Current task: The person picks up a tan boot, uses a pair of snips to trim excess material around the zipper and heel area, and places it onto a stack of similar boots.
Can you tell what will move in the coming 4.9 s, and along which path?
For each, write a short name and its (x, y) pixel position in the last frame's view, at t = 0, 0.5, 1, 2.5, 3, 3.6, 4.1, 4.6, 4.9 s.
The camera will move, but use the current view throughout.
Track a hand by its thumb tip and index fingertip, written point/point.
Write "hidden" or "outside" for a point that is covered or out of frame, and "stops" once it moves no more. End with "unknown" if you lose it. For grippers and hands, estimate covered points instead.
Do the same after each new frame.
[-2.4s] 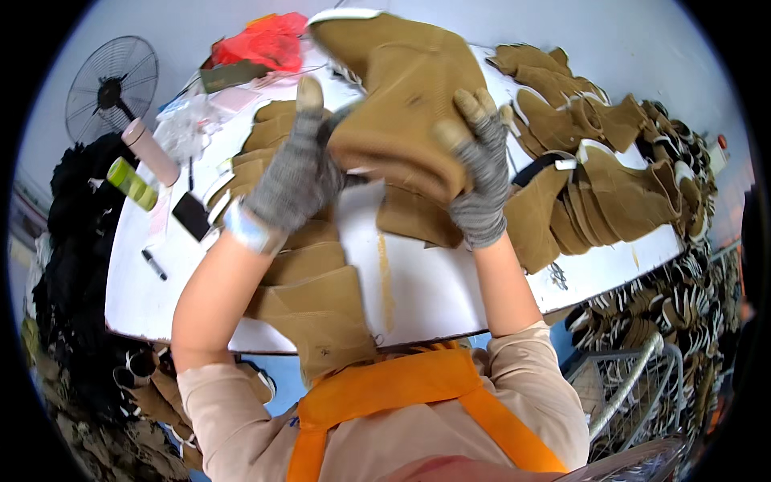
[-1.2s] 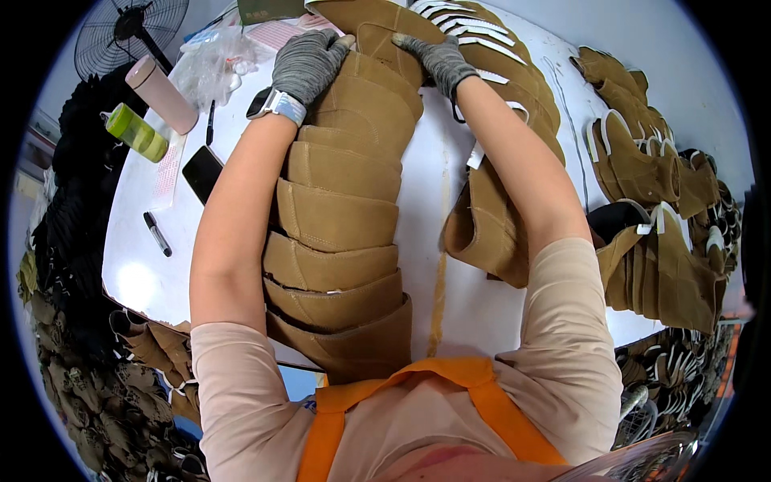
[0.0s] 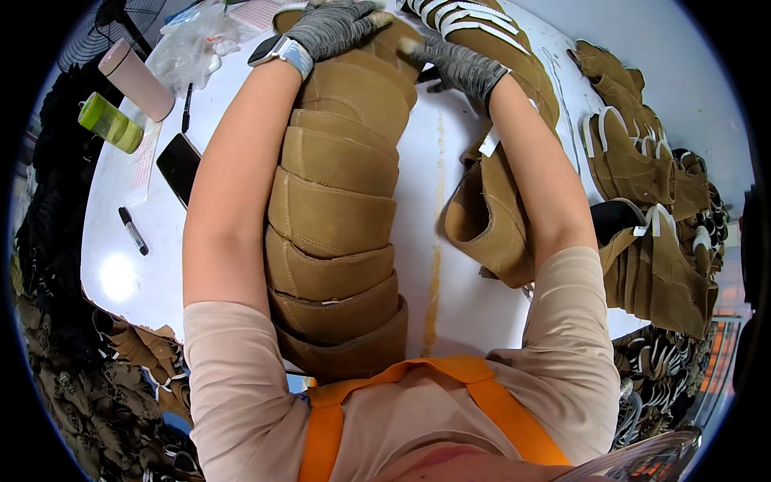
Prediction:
tan suede boot upper: (376, 42) (369, 51) (363, 45) (400, 44) stops
tan suede boot upper: (492, 211) (492, 211) (492, 211) (483, 186) (505, 175) (573, 139) (546, 138) (558, 135) (530, 117)
left hand: (385, 22)/(375, 8) (370, 33)/(354, 36) (374, 20)/(374, 19) (466, 219)/(454, 192) (480, 225)/(501, 155) (511, 194)/(499, 111) (500, 206)/(498, 137) (504, 200)/(530, 161) (504, 229)/(519, 205)
right hand: (398, 48)/(405, 47) (393, 36)/(374, 49) (383, 43)/(394, 46) (529, 251)/(510, 234) (523, 270)/(514, 242) (541, 241)/(551, 216) (479, 202)/(497, 167) (542, 219)/(536, 189) (504, 207)/(522, 177)

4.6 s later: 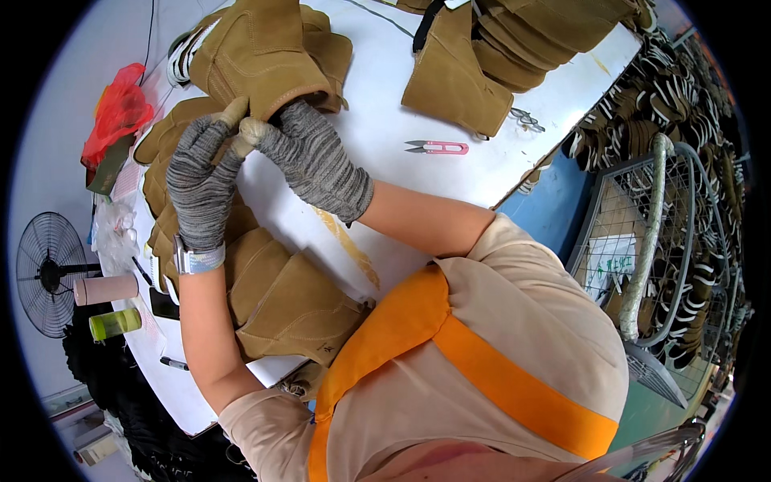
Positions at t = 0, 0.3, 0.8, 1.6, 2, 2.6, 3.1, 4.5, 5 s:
tan suede boot upper: (259, 58) (249, 69) (269, 54) (259, 95) (219, 109) (190, 123) (180, 129) (172, 136) (187, 123)
left hand: (250, 142)/(236, 106) (276, 152)/(266, 130) (285, 148)/(265, 133) (146, 127)/(165, 100) (217, 155)/(223, 119) (246, 168)/(223, 132) (188, 158)/(219, 120) (167, 164)/(213, 120) (164, 162)/(213, 118)
right hand: (249, 131)/(249, 115) (285, 133)/(272, 105) (289, 126)/(282, 111) (352, 108)/(335, 97) (291, 62)/(300, 26) (210, 132)/outside (208, 122)/outside (215, 80)/(224, 20) (198, 106)/(217, 27)

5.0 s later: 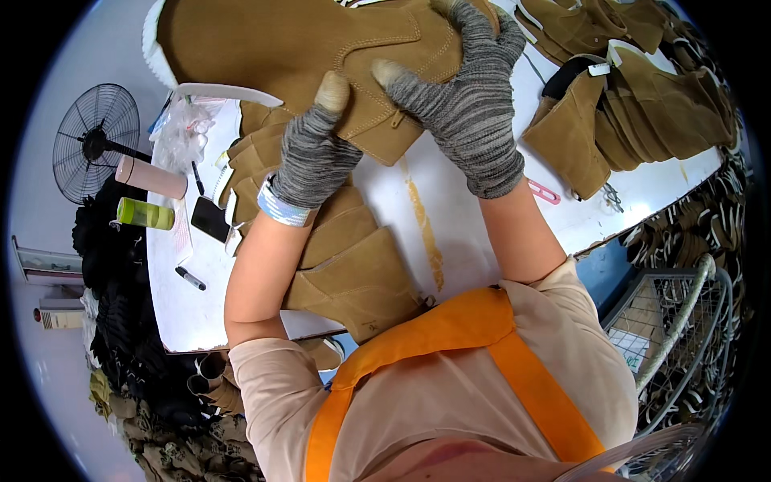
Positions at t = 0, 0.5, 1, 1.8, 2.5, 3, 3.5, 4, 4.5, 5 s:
tan suede boot upper: (337, 58) (344, 63) (298, 60) (264, 82) (307, 70) (319, 70) (323, 72) (323, 69) (336, 69) (341, 66)
pink thread snips: (541, 190) (541, 190) (541, 190) (522, 185) (408, 86) (430, 85) (441, 71) (446, 62) (459, 58) (459, 63)
left hand: (326, 76)/(373, 66) (308, 66)/(376, 54) (314, 74)/(369, 56) (359, 104)/(349, 71) (388, 122)/(385, 97) (393, 117)/(387, 89) (398, 121)/(400, 101) (394, 122)/(397, 103) (404, 125)/(407, 105) (401, 125)/(401, 102)
right hand: (399, 48)/outside (421, 46)/(446, 3) (327, 147)/(349, 63) (525, 189)/(526, 176) (404, 87)/(399, 63) (422, 83)/(418, 62) (430, 76)/(429, 56) (433, 75)/(432, 55) (437, 77)/(433, 58) (438, 80)/(440, 59)

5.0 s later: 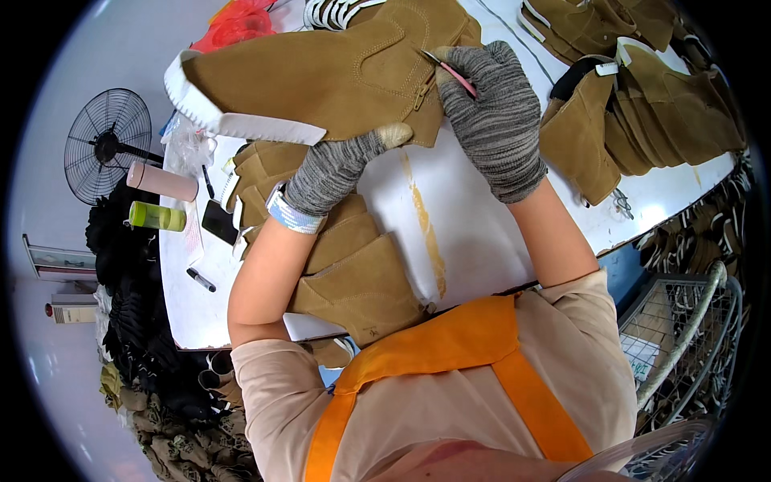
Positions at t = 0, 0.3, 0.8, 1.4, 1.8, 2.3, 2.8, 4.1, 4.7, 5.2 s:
tan suede boot upper: (335, 77) (340, 79) (351, 81) (374, 82) (349, 79) (324, 70) (345, 76) (381, 67) (433, 91) (439, 109)
pink thread snips: (449, 72) (443, 88) (444, 95) (501, 53) (501, 77) (469, 171) hidden (505, 196) hidden hidden
left hand: (397, 136)/(398, 111) (402, 139)/(402, 115) (408, 147)/(403, 115) (412, 150)/(400, 109) (404, 143)/(396, 110) (394, 133)/(374, 75) (416, 152)/(425, 109) (390, 139)/(369, 87) (406, 54)/(388, 12) (411, 30)/(390, 2)
right hand: (434, 88)/(434, 66) (434, 93)/(432, 71) (428, 105)/(425, 87) (479, 40)/(482, 22) (506, 35)/(477, 26) (476, 172)/(478, 169) (439, 141)/(440, 95) (518, 84)/(517, 59) (455, 172)/(465, 136) (475, 152)/(453, 127)

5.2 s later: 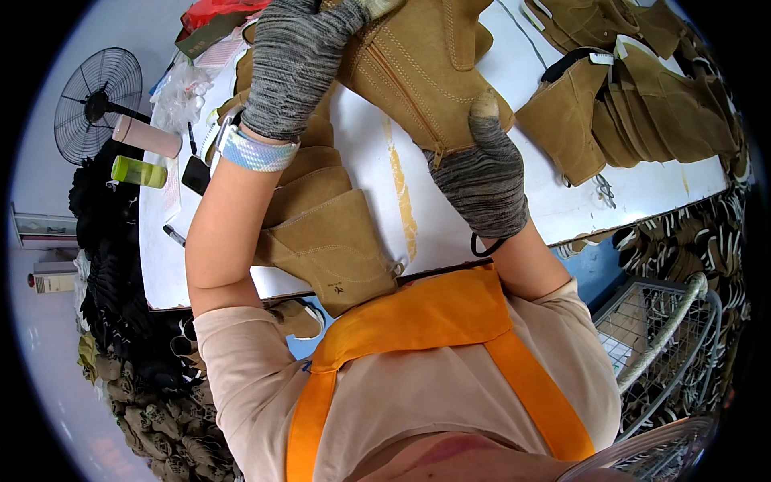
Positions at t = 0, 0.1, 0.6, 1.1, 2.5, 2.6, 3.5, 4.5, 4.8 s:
tan suede boot upper: (422, 63) (421, 63) (423, 61) (437, 62) (445, 88) (447, 88) (451, 103) (385, 53) (385, 39)
left hand: outside outside outside (426, 105)/(412, 6) (408, 114)/(420, 41) (413, 108)/(410, 32) (395, 99)/(419, 67) (346, 49)/(341, 38) (338, 55)/(338, 57)
right hand: (454, 108)/(437, 89) (463, 104)/(436, 91) (427, 131)/(429, 107) (437, 123)/(427, 103) (452, 130)/(431, 90) (453, 129)/(432, 90) (451, 123)/(428, 86) (462, 81)/(449, 63) (473, 77)/(459, 37)

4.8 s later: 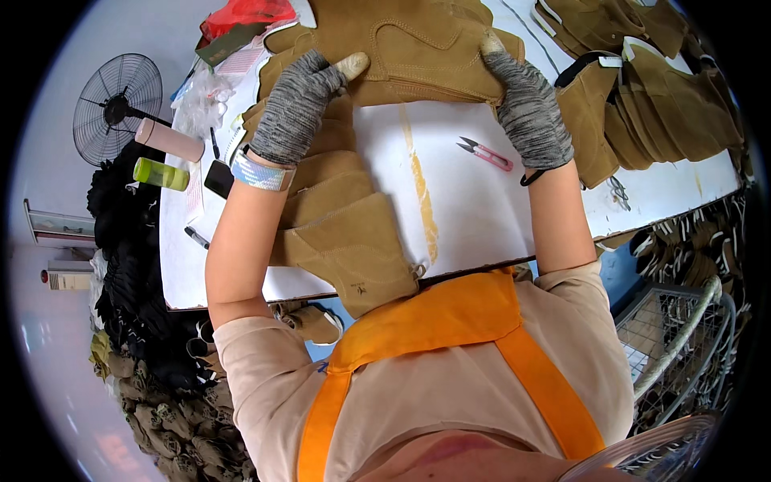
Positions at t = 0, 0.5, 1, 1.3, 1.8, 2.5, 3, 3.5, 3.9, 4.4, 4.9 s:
tan suede boot upper: (404, 48) (446, 31) (390, 38) (388, 39) (381, 47) (429, 106) (415, 137) (418, 142) (423, 141) stops
pink thread snips: (485, 153) (485, 153) (485, 153) (485, 153) (485, 153) (485, 153) (485, 153) (485, 153) (485, 153) (501, 157) (458, 139)
left hand: (360, 64)/(360, 66) (385, 45)/(404, 52) (358, 29)/(385, 27) (391, 62)/(398, 42) (394, 66)/(398, 51) (441, 74)/(428, 39) (441, 93)/(440, 65) (447, 93)/(443, 67) (439, 94)/(440, 63) (455, 101)/(459, 83) (450, 84)/(448, 76)
right hand: (488, 84)/(473, 46) (413, 79)/(453, 35) (391, 161)/(397, 139) (451, 67)/(497, 27) (420, 73)/(472, 25) (468, 102)/(488, 64) (454, 127)/(456, 121) (450, 120)/(451, 106) (469, 116)/(471, 105) (505, 163)/(514, 158) (463, 146)/(462, 137)

